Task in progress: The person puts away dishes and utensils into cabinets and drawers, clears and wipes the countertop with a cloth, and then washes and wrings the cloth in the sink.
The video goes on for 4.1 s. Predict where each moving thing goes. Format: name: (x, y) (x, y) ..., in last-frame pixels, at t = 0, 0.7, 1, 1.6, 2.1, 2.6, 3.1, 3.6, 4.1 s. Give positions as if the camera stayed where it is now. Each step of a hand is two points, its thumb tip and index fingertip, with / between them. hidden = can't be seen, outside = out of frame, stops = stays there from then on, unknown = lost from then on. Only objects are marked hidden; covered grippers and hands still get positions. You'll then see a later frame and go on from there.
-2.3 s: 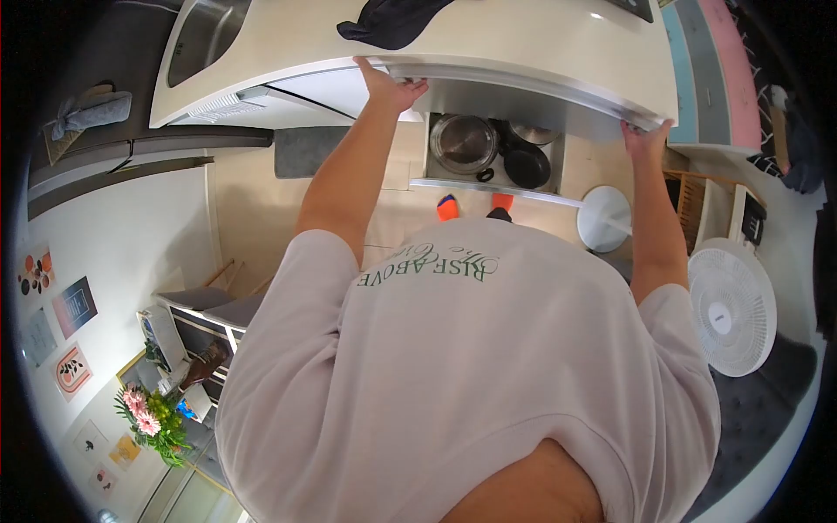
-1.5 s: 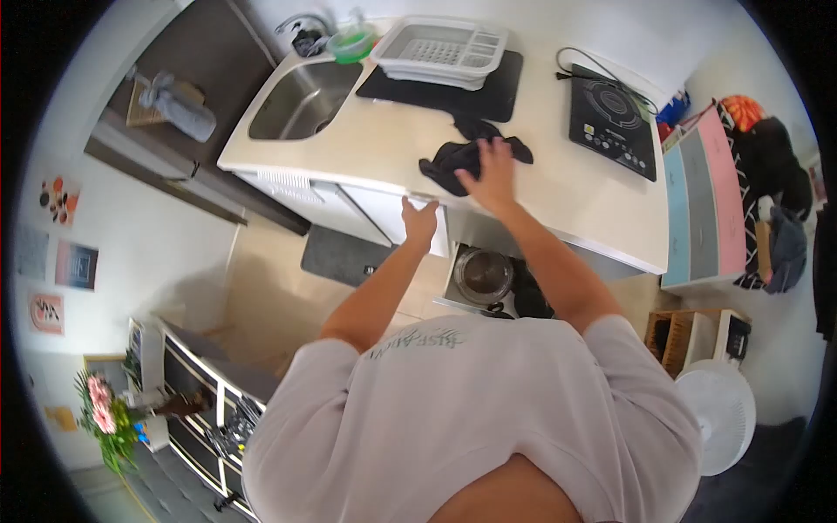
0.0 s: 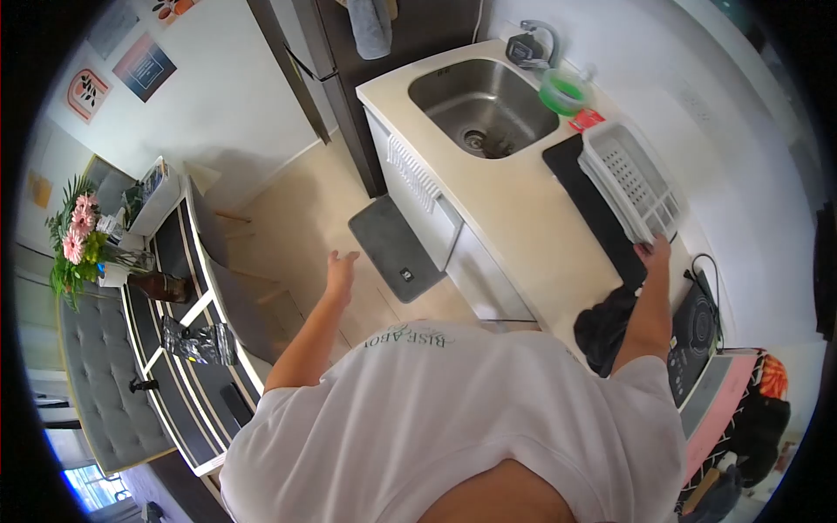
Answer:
white plastic dish rack: (630, 183) (552, 122) (446, 98) (414, 104) (403, 105) (415, 79) stops
black drying mat: (591, 209) (591, 209) (591, 209) (591, 209) (591, 209) (591, 209) (591, 209) (605, 210) (617, 137)
red sachet packet: (585, 120) (585, 120) (585, 120) (588, 115) (591, 122) (635, 263) (619, 271) stops
left hand: (359, 253)/(335, 252) (412, 98)/(419, 103) (379, 84)/(379, 89) (345, 84)/(348, 84) (345, 66)/(339, 75) (417, 40)/(406, 23) (455, 46)/(449, 25) (424, 45)/(417, 25) (454, 54)/(456, 33)
right hand: (653, 231)/(651, 231) (605, 179)/(597, 185) (492, 128)/(491, 139) (596, 117)/(603, 127) (600, 126)/(599, 132) (655, 292)/(651, 294) (657, 293)/(673, 303) (657, 246)/(652, 256) (658, 65)/(674, 82)

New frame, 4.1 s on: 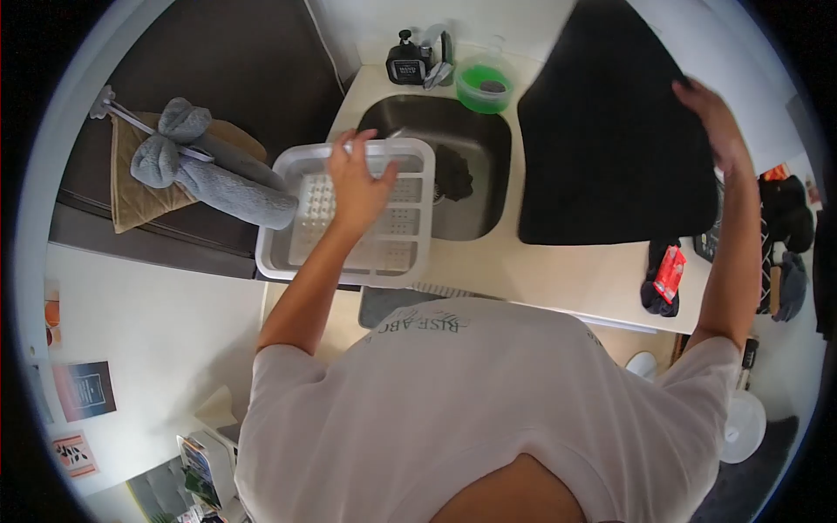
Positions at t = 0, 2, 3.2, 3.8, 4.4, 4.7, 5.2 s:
black drying mat: (615, 141) (527, 81) (367, 113) (375, 149) (386, 155) (380, 158) (390, 164)
dark wiping cloth: (658, 285) (658, 285) (666, 239) (579, 131) (639, 109) (601, 96) (630, 115)
left hand: (393, 164)/(373, 133) (513, 11)/outside outside outside outside/(427, 1) (421, 1)/(423, 6) outside/(425, 7)
right hand: (680, 83)/(679, 76) (689, 224)/(694, 223) (655, 210)/(664, 200) (545, 107)/(554, 96) (641, 101)/(643, 97) (575, 78)/(571, 71) (608, 101)/(608, 96)

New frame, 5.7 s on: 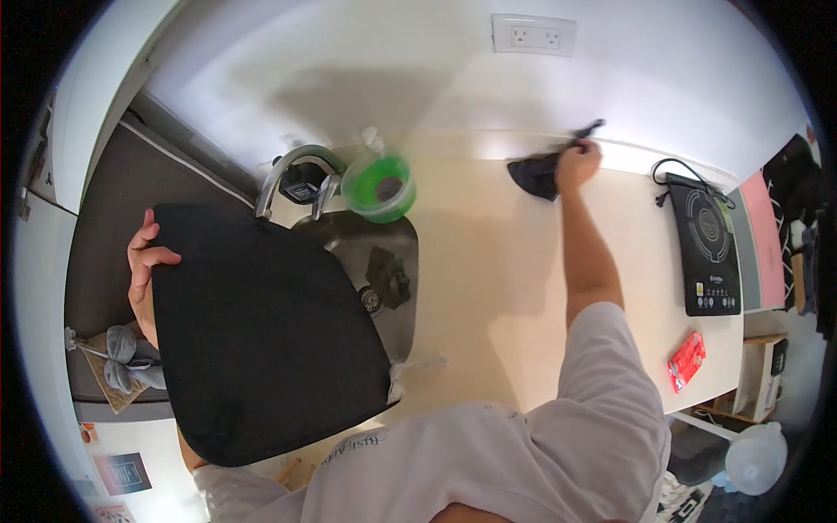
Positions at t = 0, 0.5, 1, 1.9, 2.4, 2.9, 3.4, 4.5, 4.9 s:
black drying mat: (265, 337) (279, 325) (281, 333) (264, 349) (237, 326) (258, 334) (247, 335) (256, 334) (273, 335)
dark wiping cloth: (547, 170) (539, 170) (600, 173) (569, 117) (667, 50) (407, 27) (407, 97) (608, 121) (535, 140)
left hand: (157, 261)/(174, 262) (168, 251)/(183, 251) (169, 274)/(179, 270) (168, 303)/(170, 301) (159, 293)/(168, 298) (169, 283)/(178, 289) (175, 295)/(180, 298) (178, 288)/(185, 293) (188, 293)/(188, 284)
right hand: (574, 150)/(573, 143) (571, 150)/(571, 145) (628, 163)/(633, 160) (535, 100)/(558, 83) outside/(681, 18) (395, 7)/outside (394, 91)/(378, 71) (600, 105)/(613, 79) (508, 133)/(535, 108)

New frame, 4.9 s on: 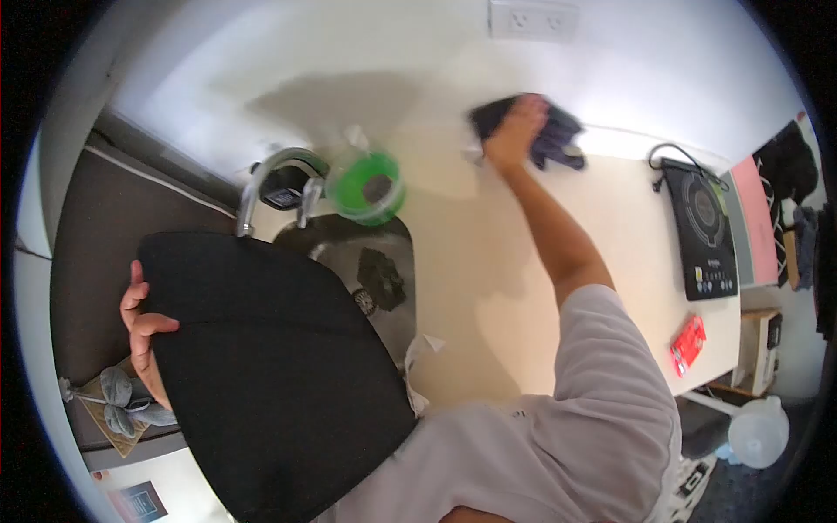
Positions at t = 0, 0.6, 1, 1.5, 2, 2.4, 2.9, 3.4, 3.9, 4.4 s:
black drying mat: (275, 373) (268, 395) (280, 398) (296, 383) (302, 410) (287, 401) (249, 422) (202, 386) (184, 348) (209, 363)
dark wiping cloth: (534, 131) (560, 151) (459, 152) (602, 161) (532, 301) (655, 266) (519, 213) (455, 285) (498, 330) (488, 388)
left hand: (176, 341)/(174, 329) (181, 362)/(177, 346) (194, 371)/(179, 356) (184, 375)/(182, 348) (186, 364)/(176, 346) (144, 350)/(132, 324) (108, 352)/(94, 314) (82, 235)/(74, 205) (84, 179)/(79, 164) (93, 145)/(87, 142)
right hand: (503, 123)/(532, 96) (546, 141)/(552, 119) (423, 152)/(404, 131) (594, 155)/(624, 152) (549, 290)/(537, 270) (649, 253)/(667, 250) (508, 219)/(509, 193) (467, 288)/(455, 263) (484, 337)/(491, 315) (501, 398)/(498, 378)

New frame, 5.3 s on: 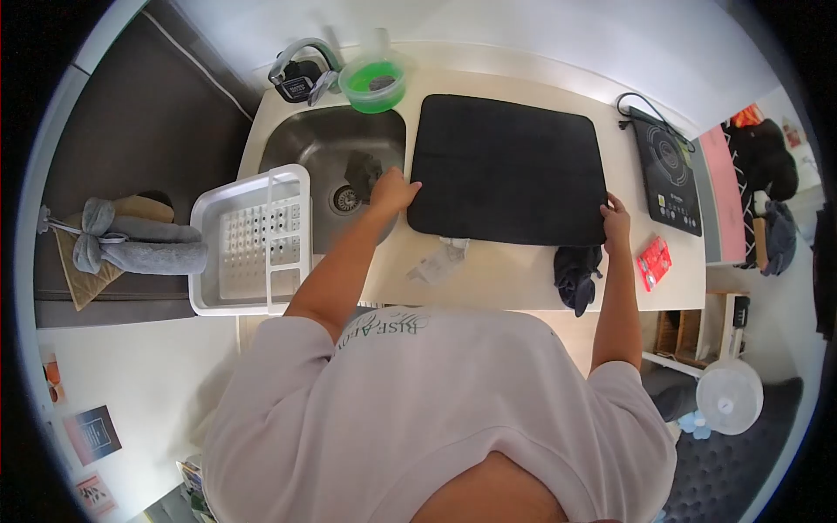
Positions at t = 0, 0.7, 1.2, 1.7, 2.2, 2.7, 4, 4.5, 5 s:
white plastic dish rack: (251, 241) (251, 241) (251, 241) (251, 241) (247, 252) (364, 213) (350, 166) stops
black drying mat: (507, 170) (513, 139) (534, 128) (508, 132) stops
curved chrome faucet: (303, 50) (303, 50) (303, 50) (303, 50) (303, 50) (303, 50) (316, 60) (318, 60) (316, 69)
left hand: (417, 187)/(400, 178) (437, 149)/(431, 153) (455, 109)/(453, 115) (437, 188)/(426, 180) (198, 279)/(184, 280) (275, 262)/(279, 243) (309, 91)/(315, 99) (313, 89)/(318, 97) (304, 92)/(311, 96)
right hand: (600, 206)/(603, 193) (595, 168)/(593, 161) (467, 182)/(472, 162) (459, 235)/(459, 223) (287, 248)/(302, 228) (457, 226)/(454, 209) (409, 180)/(413, 155) stops

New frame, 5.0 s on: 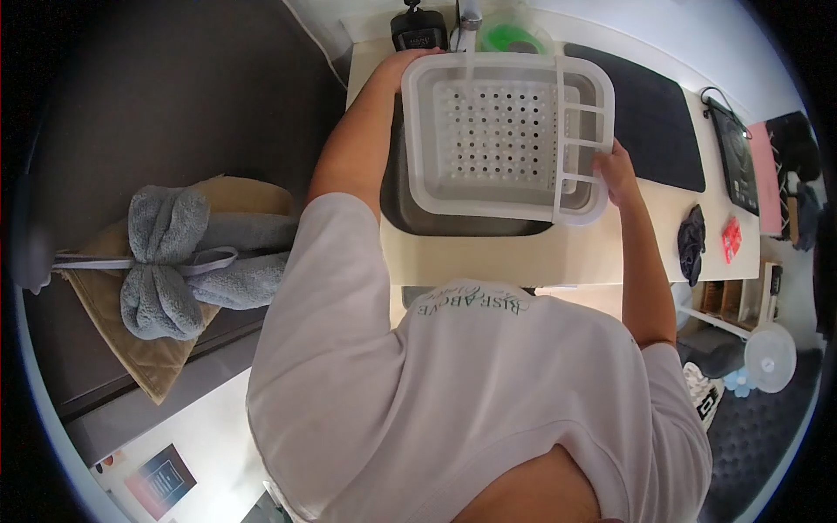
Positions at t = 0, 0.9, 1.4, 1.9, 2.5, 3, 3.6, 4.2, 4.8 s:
white plastic dish rack: (507, 137) (507, 150) (508, 152) (497, 154) (511, 121) (629, 121) (644, 85) stops
black drying mat: (651, 124) (651, 124) (651, 124) (651, 124) (651, 124) (651, 124) (651, 124) (651, 124) (690, 155)
dark wiping cloth: (691, 242) (691, 242) (691, 242) (691, 242) (691, 242) (691, 242) (691, 242) (693, 233) (611, 205)
curved chrome faucet: (467, 22) (458, 39) (456, 16) stops
left hand: (437, 47)/(443, 53) (456, 53)/(447, 61) (400, 90)/(411, 112) (403, 123)/(419, 137) (426, 132)/(433, 144) (537, 109)/(534, 128) (600, 94)/(591, 96) (625, 138)/(613, 125) (621, 142)/(618, 133)
right hand: (594, 162)/(588, 135) (588, 171)/(586, 146) (593, 180)/(600, 139) (573, 197)/(551, 174) (612, 196)/(619, 157) (692, 167)/(689, 146) (695, 94)/(699, 84) (688, 234)/(701, 217) (610, 230)/(614, 206)

